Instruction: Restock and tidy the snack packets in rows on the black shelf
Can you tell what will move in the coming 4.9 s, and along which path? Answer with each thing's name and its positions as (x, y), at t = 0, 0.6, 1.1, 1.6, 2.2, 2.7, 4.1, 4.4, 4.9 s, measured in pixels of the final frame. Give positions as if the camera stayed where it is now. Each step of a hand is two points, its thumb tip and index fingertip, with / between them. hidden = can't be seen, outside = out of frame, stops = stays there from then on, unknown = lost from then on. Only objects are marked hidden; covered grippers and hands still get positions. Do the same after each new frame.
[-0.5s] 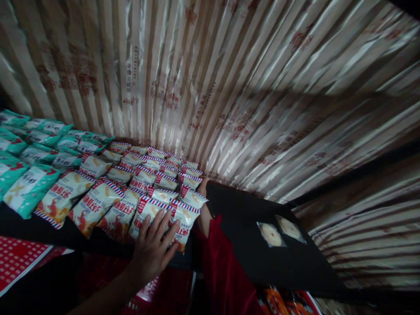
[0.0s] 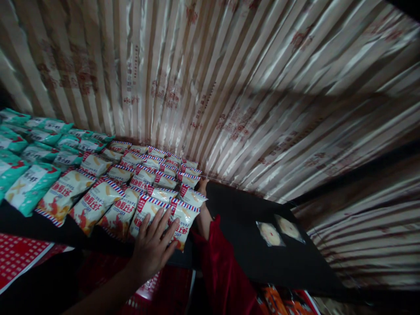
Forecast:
left hand: (178, 240)/(180, 221) (171, 237)/(174, 217) (132, 172)/(139, 169) (131, 168)/(135, 170) (129, 174)/(136, 168) (131, 173)/(134, 171) (137, 180)/(145, 176) (140, 185)/(146, 183) (141, 184)/(147, 180)

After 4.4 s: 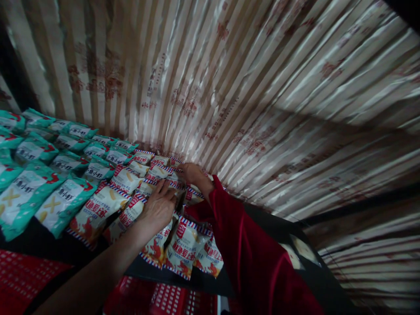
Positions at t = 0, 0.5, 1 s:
left hand: (171, 204)/(175, 202) (174, 204)/(177, 199) (175, 203)/(184, 195)

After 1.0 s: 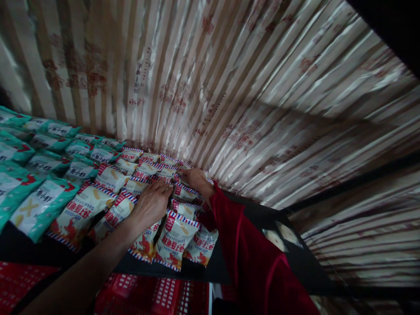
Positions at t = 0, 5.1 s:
left hand: (164, 197)/(173, 189) (192, 225)/(190, 215)
right hand: (184, 177)/(185, 179) (167, 158)/(166, 163)

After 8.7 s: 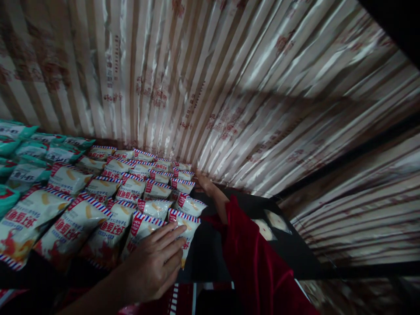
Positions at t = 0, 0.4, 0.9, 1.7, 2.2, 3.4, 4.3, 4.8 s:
left hand: (178, 263)/(186, 255) (177, 262)/(186, 253) (178, 264)/(187, 251) (178, 260)/(189, 245) (174, 257)/(187, 244) (172, 270)/(184, 248) (149, 267)/(159, 248) (142, 302)/(151, 270)
right hand: (198, 169)/(190, 176) (196, 171)/(185, 178) (194, 173)/(184, 179) (206, 184)/(190, 179) (203, 190)/(184, 188) (216, 209)/(200, 197) (195, 238)/(198, 219) (184, 240)/(195, 220)

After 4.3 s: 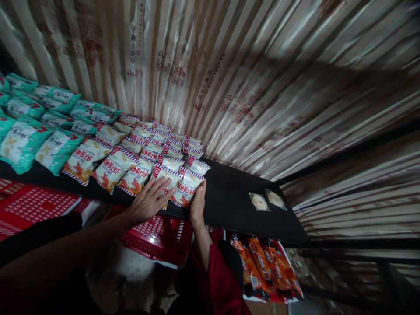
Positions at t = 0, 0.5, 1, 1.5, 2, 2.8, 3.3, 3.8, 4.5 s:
left hand: (166, 201)/(174, 190) (161, 218)/(168, 201) (161, 219)/(168, 201) (147, 209)/(146, 191) (146, 212)/(149, 195) (131, 194)/(130, 177) (128, 193)/(126, 175) (135, 203)/(138, 185) (166, 264)/(158, 276)
right hand: (201, 188)/(205, 180) (192, 189)/(202, 181) (191, 188)/(201, 181) (191, 187)/(200, 181) (190, 187)/(201, 180) (189, 187)/(199, 179) (189, 188)/(199, 180) (188, 190)/(200, 181) (249, 233)/(247, 218)

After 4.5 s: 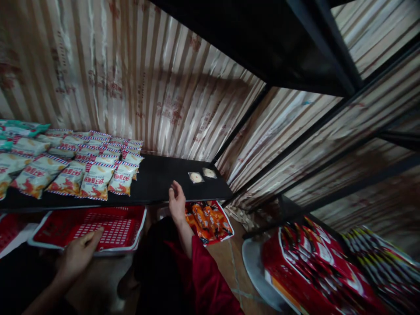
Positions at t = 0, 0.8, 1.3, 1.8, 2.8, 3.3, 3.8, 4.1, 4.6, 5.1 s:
left hand: (103, 230)/(99, 245) outside outside/(219, 314) (246, 282)/(244, 286) (200, 261)/(199, 249) (197, 255)/(194, 244) unknown
right hand: (171, 189)/(173, 182) (220, 232)/(216, 226) (223, 233)/(220, 228) (224, 246)/(219, 239) (218, 244)/(214, 232) (217, 244)/(212, 232) (213, 251)/(208, 235) (219, 245)/(216, 240) (231, 228)/(228, 225) (233, 218)/(231, 216)

